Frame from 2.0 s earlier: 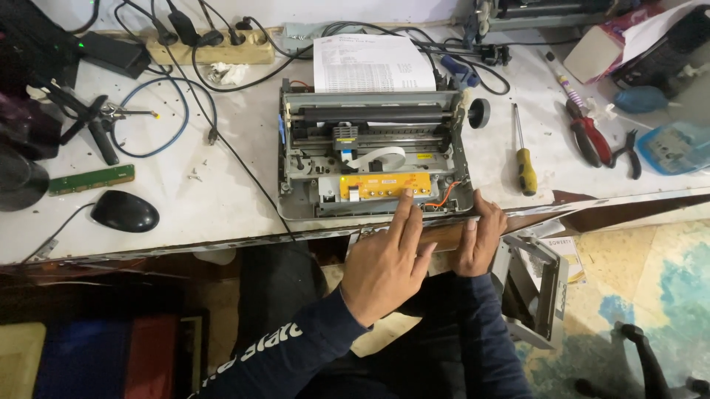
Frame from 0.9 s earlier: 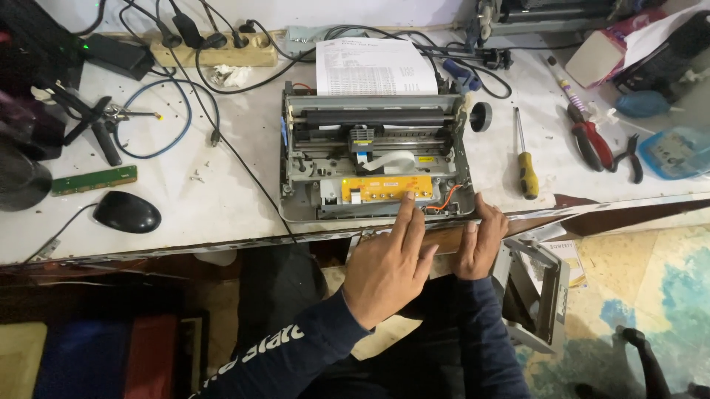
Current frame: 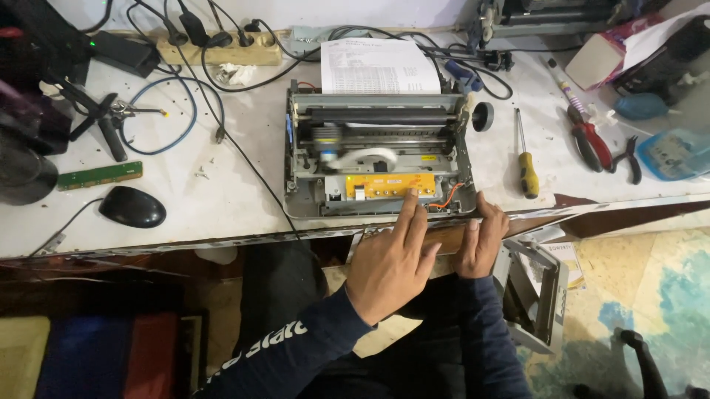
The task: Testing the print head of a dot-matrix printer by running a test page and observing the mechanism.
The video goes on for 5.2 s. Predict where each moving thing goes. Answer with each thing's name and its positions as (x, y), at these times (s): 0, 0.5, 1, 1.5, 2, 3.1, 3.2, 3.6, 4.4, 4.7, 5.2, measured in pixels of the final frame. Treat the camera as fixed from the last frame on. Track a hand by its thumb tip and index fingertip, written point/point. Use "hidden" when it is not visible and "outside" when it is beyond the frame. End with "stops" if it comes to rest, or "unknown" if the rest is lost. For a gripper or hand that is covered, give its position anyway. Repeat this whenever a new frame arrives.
left hand: (437, 248)/(423, 211) (426, 298)/(423, 263) (282, 212)/(249, 180) (245, 183)/(242, 161) (299, 221)/(259, 161) stops

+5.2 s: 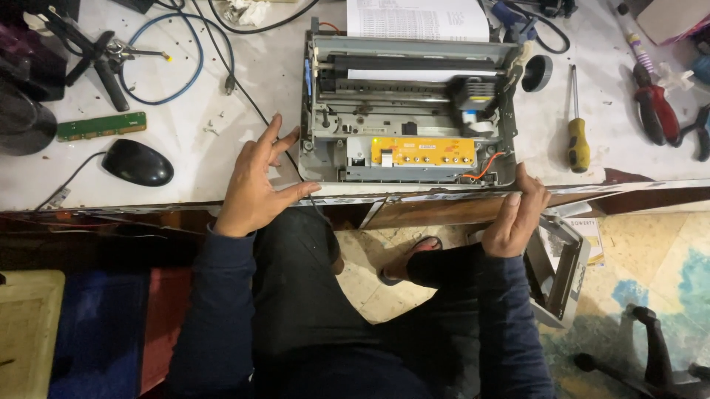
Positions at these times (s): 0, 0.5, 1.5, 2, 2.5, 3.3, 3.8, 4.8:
left hand: (317, 190)/(275, 118) (318, 189)/(275, 116) (318, 190)/(276, 117) (317, 189)/(277, 117) (310, 184)/(275, 115) (278, 125)/(282, 102) (287, 124)/(299, 112) (255, 133)/(242, 84)
right hand: (517, 197)/(521, 165) (517, 198)/(522, 165) (518, 198)/(522, 166) (518, 198)/(523, 166) (529, 188)/(523, 167) (630, 114)/(623, 119) (552, 139)/(523, 149) (598, 140)/(574, 104)

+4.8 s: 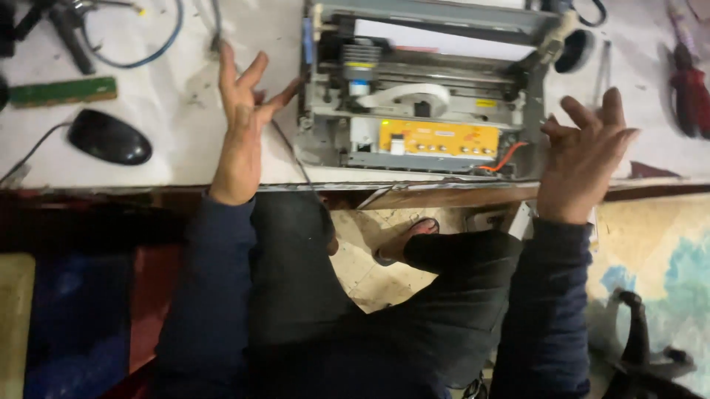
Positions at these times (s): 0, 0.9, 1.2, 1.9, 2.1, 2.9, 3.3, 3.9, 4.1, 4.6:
left hand: (242, 111)/(225, 49) (247, 112)/(234, 48) (256, 115)/(237, 48) (259, 116)/(241, 51) (276, 99)/(238, 52) (261, 109)/(242, 46) (271, 100)/(237, 50) (257, 110)/(242, 49) (254, 108)/(242, 44) (271, 103)/(237, 41)
right hand: (639, 136)/(608, 91) (584, 141)/(573, 95) (612, 135)/(586, 91) (536, 159)/(595, 95) (513, 173)/(592, 99) (507, 183)/(596, 92) (508, 184)/(596, 97) (505, 186)/(593, 93) (508, 185)/(590, 94) (496, 194)/(592, 94)

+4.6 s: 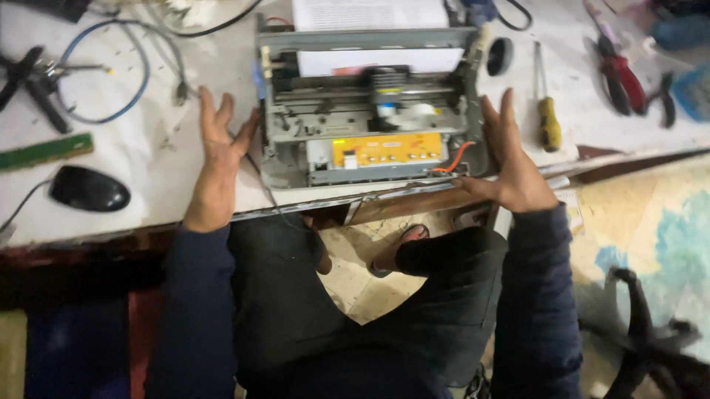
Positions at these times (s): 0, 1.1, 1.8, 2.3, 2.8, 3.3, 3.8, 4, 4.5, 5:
left hand: (231, 138)/(194, 87) (221, 155)/(201, 92) (212, 158)/(190, 92) (244, 130)/(206, 92) (230, 130)/(194, 94) (215, 151)/(199, 91) (216, 152)/(205, 90) (215, 149)/(203, 88) (221, 146)/(194, 89) (216, 149)/(205, 87)

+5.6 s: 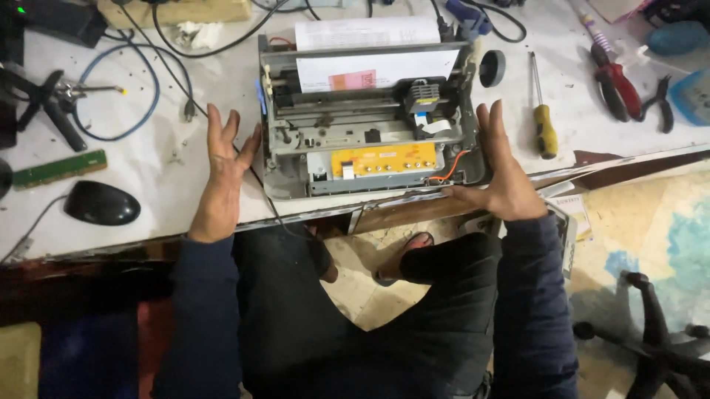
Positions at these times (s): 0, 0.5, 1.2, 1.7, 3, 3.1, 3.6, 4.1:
left hand: (221, 162)/(208, 106) (219, 160)/(207, 103) (214, 161)/(205, 104) (217, 163)/(206, 104) (207, 170)/(200, 105) (207, 167)/(201, 106) (213, 154)/(199, 102) (213, 159)/(204, 103)
right hand: (443, 197)/(501, 99) (446, 196)/(501, 97) (444, 195)/(497, 96) (445, 196)/(498, 99) (455, 185)/(494, 101) (451, 192)/(495, 101) (458, 181)/(495, 102) (523, 142)/(503, 102)

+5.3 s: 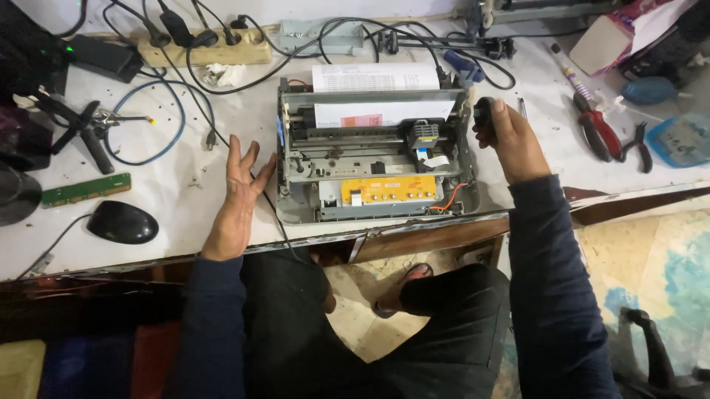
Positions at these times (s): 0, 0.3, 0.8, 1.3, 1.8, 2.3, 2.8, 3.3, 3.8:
white printed paper sheet: (377, 84) (377, 84) (377, 84) (379, 69) (376, 53) (375, 26) (331, 185) (286, 347) (269, 342)
left hand: (233, 182)/(231, 137) (235, 183)/(234, 138) (224, 154)/(225, 116) (338, 51)/(303, 35) (334, 16)/outside outside unknown
right hand: (499, 101)/(480, 121) (491, 117)/(485, 93) (489, 89)/(476, 118) (493, 118)/(489, 97) (492, 116)/(476, 110) (496, 92)/(483, 115) (488, 124)/(489, 92) (518, 120)/(487, 119) (527, 123)/(491, 125)

